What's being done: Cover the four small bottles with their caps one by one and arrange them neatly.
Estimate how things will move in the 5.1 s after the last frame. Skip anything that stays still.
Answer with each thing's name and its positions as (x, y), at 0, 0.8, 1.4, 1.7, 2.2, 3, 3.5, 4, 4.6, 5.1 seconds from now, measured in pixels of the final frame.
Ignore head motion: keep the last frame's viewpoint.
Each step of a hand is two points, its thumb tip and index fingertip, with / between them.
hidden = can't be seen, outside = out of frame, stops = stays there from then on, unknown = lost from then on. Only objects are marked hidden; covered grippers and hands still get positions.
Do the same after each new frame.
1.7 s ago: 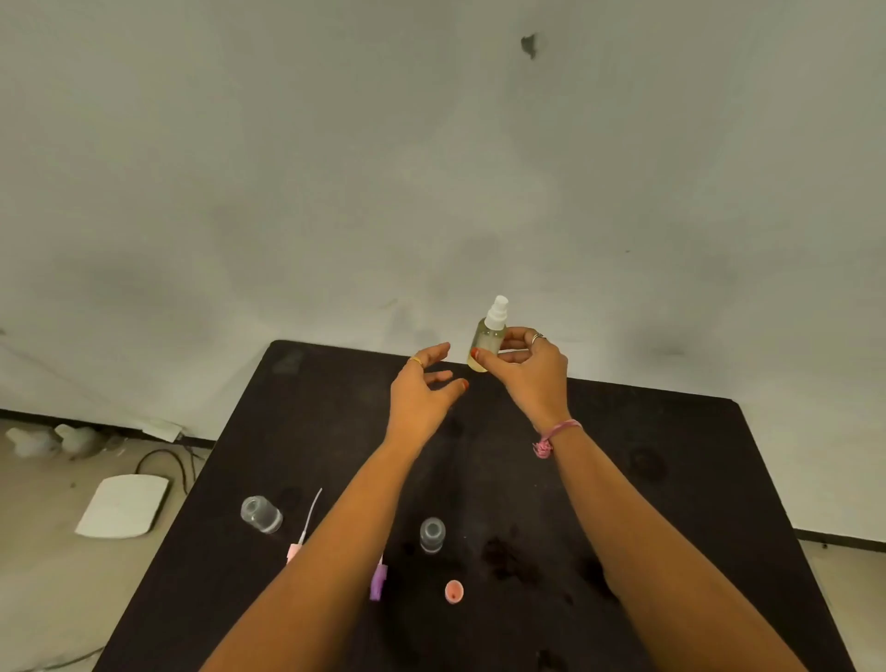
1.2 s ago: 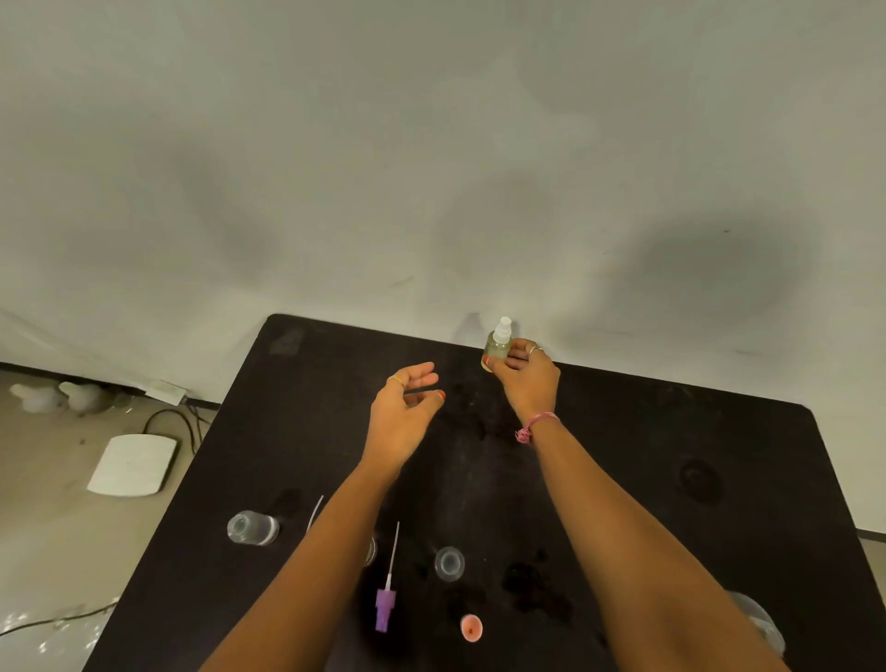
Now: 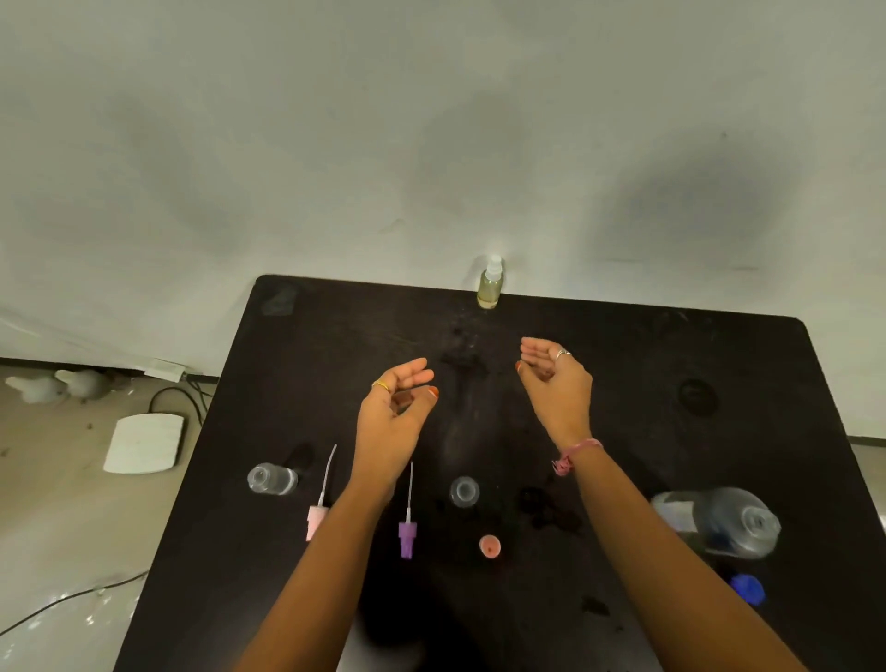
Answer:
small clear bottle: (464, 492) (464, 492) (464, 492) (461, 491) (470, 484) (605, 440) (730, 414) (820, 414) (865, 434) (876, 466)
pink screw cap: (490, 546) (490, 546) (519, 539) (531, 534) (559, 518) (749, 441) outside outside outside outside
left hand: (432, 391)/(425, 360) (437, 513)/(429, 469) (465, 525)/(437, 468) (473, 517)/(452, 466) (484, 502)/(471, 469) (630, 480)/(579, 418) (769, 474)/(674, 374) (866, 475)/(757, 367) outside/(804, 379) outside/(829, 417)
right hand: (520, 364)/(525, 339) (509, 567)/(498, 519) (515, 554)/(512, 521) (526, 548)/(526, 512) (550, 534)/(554, 496) (731, 479)/(776, 423) outside outside outside outside

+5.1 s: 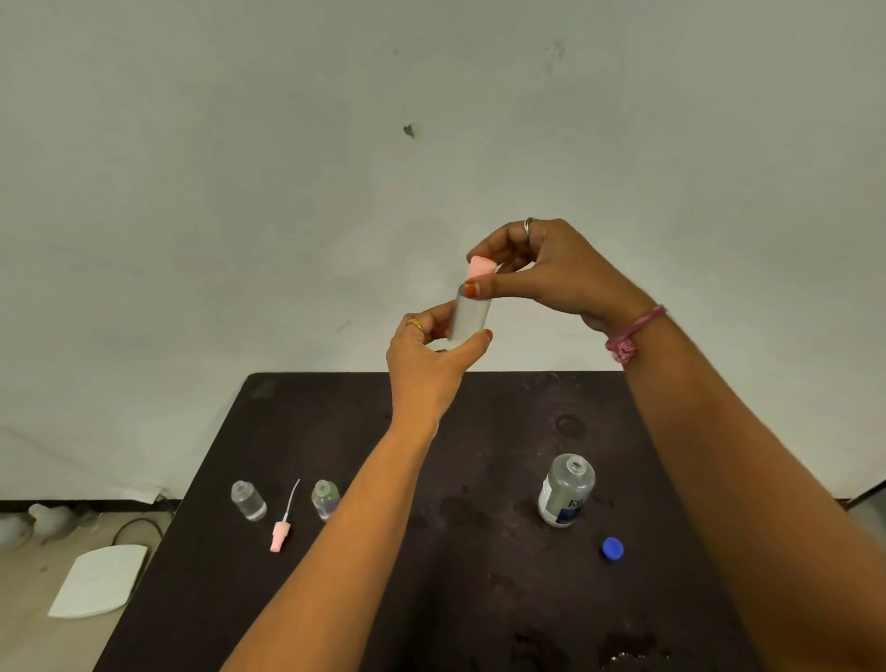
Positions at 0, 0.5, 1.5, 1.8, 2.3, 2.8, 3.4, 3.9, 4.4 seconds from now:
small clear bottle: (469, 316) (470, 323) (466, 324) (459, 325) (435, 332) (408, 354) (384, 368) (378, 361) (381, 358)
pink screw cap: (482, 267) (481, 273) (477, 282) (468, 284) (442, 299) (411, 325) (382, 354) (377, 348) (380, 345)
left hand: (488, 322)/(453, 303) (489, 327)/(454, 309) (483, 332)/(452, 314) (476, 332)/(445, 314) (447, 344)/(423, 323) (416, 378)/(397, 341) (343, 373)/(326, 359) (321, 379)/(312, 368) (313, 385)/(306, 374)
right hand: (465, 286)/(467, 260) (465, 296)/(474, 267) (460, 303)/(446, 278) (451, 298)/(448, 284) (421, 333)/(443, 303) (396, 360)/(418, 343) (377, 378)/(393, 370) (375, 366)/(390, 363) (377, 367)/(396, 363)

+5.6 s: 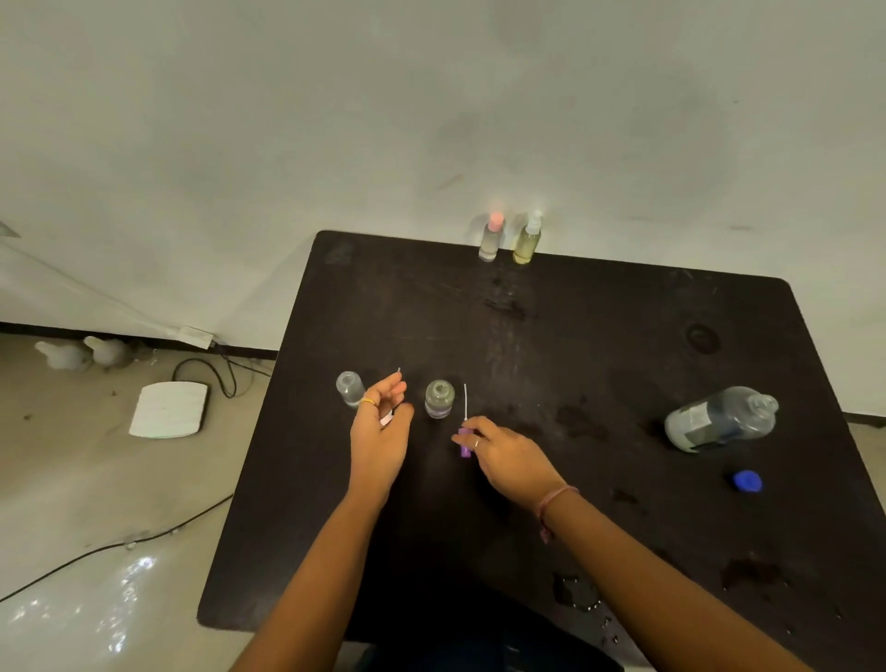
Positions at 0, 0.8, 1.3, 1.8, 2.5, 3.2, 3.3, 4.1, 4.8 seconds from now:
small bottle with purple label: (439, 399) (439, 397) (443, 401) (458, 379) (496, 342) (531, 325) (531, 324) (541, 316) (543, 314)
purple spray cap with tube: (465, 441) (520, 412) (558, 360) (583, 303) (581, 244) (579, 255) (580, 250) (573, 244) (568, 243)
left hand: (406, 408)/(400, 374) (454, 418)/(419, 379) (457, 417)/(443, 393) (477, 395)/(451, 367) (518, 356)/(477, 322) (559, 341)/(513, 306) (560, 339)/(510, 300) (572, 322)/(529, 287) (575, 322)/(527, 287)
right hand: (471, 449)/(457, 432) (521, 420)/(508, 401) (551, 370)/(562, 355) (579, 318)/(581, 292) (583, 264)/(582, 224) (581, 274)/(575, 244) (581, 268)/(578, 239) (571, 294)/(577, 231) (568, 293)/(573, 227)

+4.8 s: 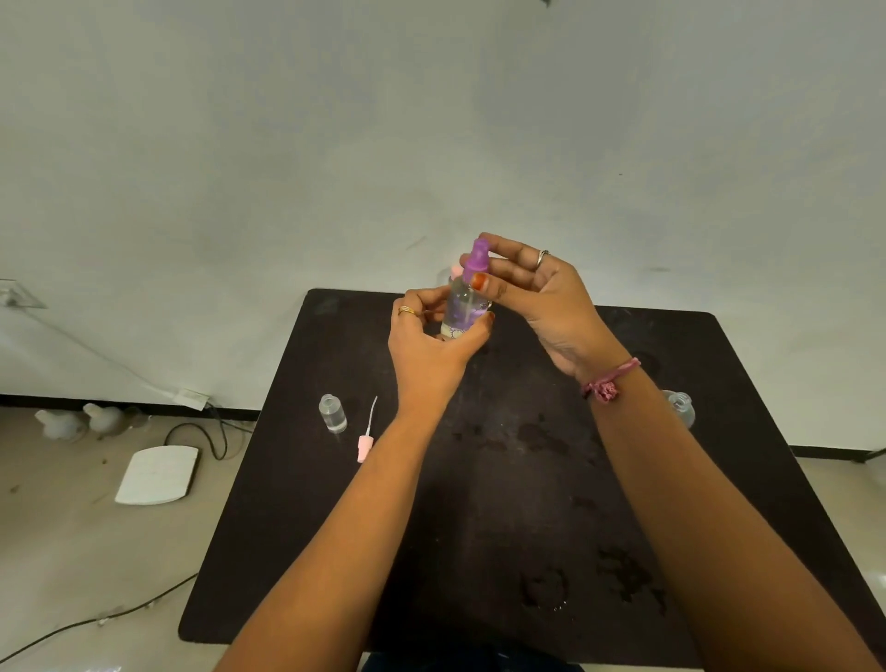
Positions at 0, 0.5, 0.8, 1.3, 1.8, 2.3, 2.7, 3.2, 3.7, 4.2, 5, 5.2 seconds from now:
small bottle with purple label: (465, 308) (468, 309) (468, 308) (474, 303) (471, 291) (453, 292) (434, 287) (418, 280) (428, 282) (430, 289) stops
purple spray cap with tube: (478, 258) (483, 260) (483, 260) (481, 253) (488, 243) (470, 245) (446, 250) (426, 256) (430, 265) stops
left hand: (488, 311)/(448, 285) (489, 312)/(452, 287) (488, 314)/(449, 290) (490, 326)/(468, 303) (490, 312)/(456, 288) (474, 307)/(440, 286) (442, 301)/(419, 283) (407, 306)/(388, 282) (381, 301)/(370, 288) (379, 302)/(369, 288) (329, 345)/(318, 328) (311, 369)/(300, 354)
right hand: (474, 286)/(480, 246) (466, 285)/(478, 247) (480, 285)/(470, 252) (480, 273)/(467, 246) (480, 263)/(479, 240) (459, 270)/(470, 244) (425, 294)/(445, 278) (410, 282)/(427, 280) (424, 288)/(438, 291) (433, 327)/(439, 331) (397, 391)/(388, 379) (383, 437)/(358, 425)

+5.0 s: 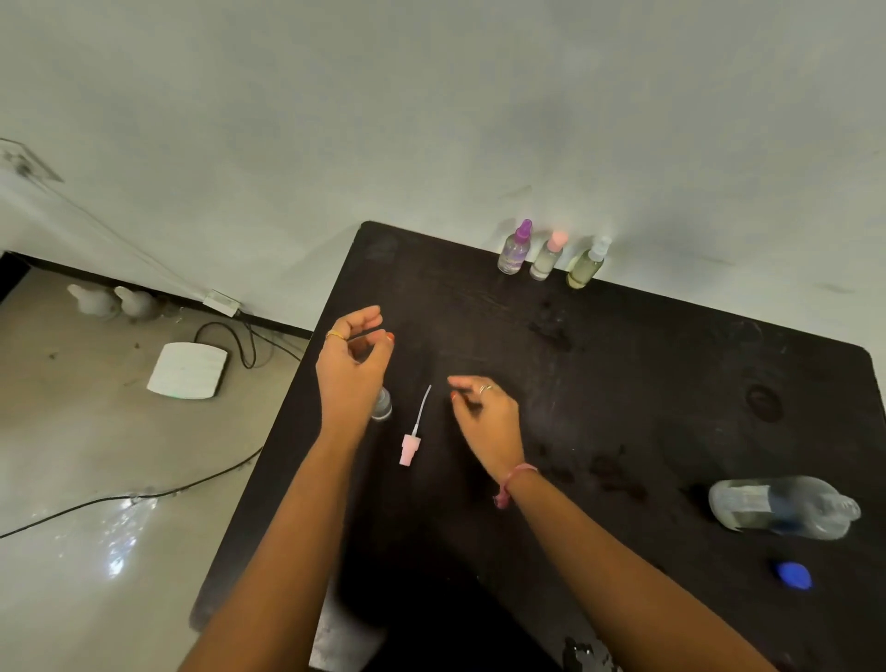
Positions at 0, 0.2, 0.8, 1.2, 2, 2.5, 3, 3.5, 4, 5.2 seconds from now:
small clear bottle: (381, 405) (381, 405) (381, 405) (376, 403) (459, 361) (501, 362) (540, 368) (573, 376) (579, 391) (561, 379)
pink spray cap with tube: (410, 448) (410, 448) (452, 412) (523, 342) (596, 278) (663, 331) (676, 375) (752, 398) (734, 419) (701, 404)
left hand: (387, 336)/(376, 309) (360, 365)/(348, 340) (379, 430)/(350, 382) (395, 419)/(370, 392) (478, 387)/(450, 345) (527, 394)/(487, 334) (566, 418)/(531, 341) (602, 427)/(576, 350) (614, 434)/(586, 358) (592, 420)/(552, 341)
right hand: (458, 395)/(450, 377) (432, 446)/(404, 425) (456, 416)/(440, 398) (515, 340)/(511, 314) (575, 274)/(567, 216) (609, 306)/(594, 226) (621, 347)/(598, 279) (621, 366)/(665, 311) (602, 405)/(650, 341) (596, 394)/(605, 334)

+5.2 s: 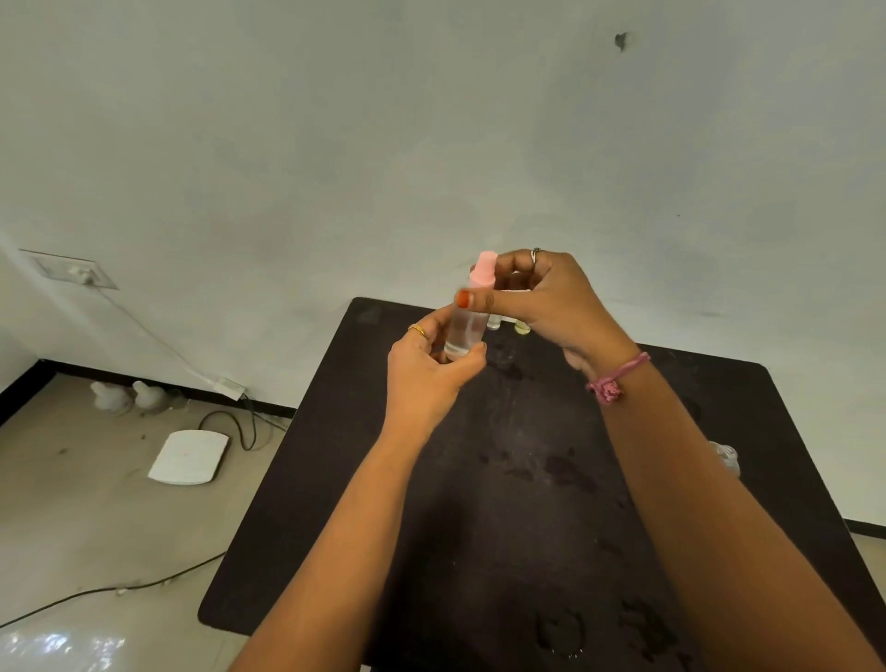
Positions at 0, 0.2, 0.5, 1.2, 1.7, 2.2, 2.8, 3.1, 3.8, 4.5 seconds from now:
small clear bottle: (467, 326) (471, 320) (466, 317) (460, 309) (464, 308) (464, 306) (472, 321) (467, 326) (446, 311) (443, 300)
pink spray cap with tube: (483, 270) (490, 263) (484, 263) (478, 257) (483, 263) (478, 258) (480, 286) (481, 297) (450, 297) (446, 289)
left hand: (484, 343)/(459, 305) (487, 335)/(463, 300) (485, 331)/(460, 296) (476, 320)/(453, 289) (479, 320)/(457, 287) (481, 316)/(454, 287) (471, 333)/(456, 304) (474, 340)/(458, 310) (412, 333)/(406, 317) (404, 339)/(401, 324)
right hand: (459, 293)/(469, 276) (453, 282)/(475, 264) (457, 286)/(464, 266) (446, 265)/(462, 265) (467, 281)/(450, 268) (455, 265)/(458, 257) (448, 324)/(472, 303) (454, 321)/(476, 309) (437, 312)/(453, 306) (436, 301)/(452, 296)

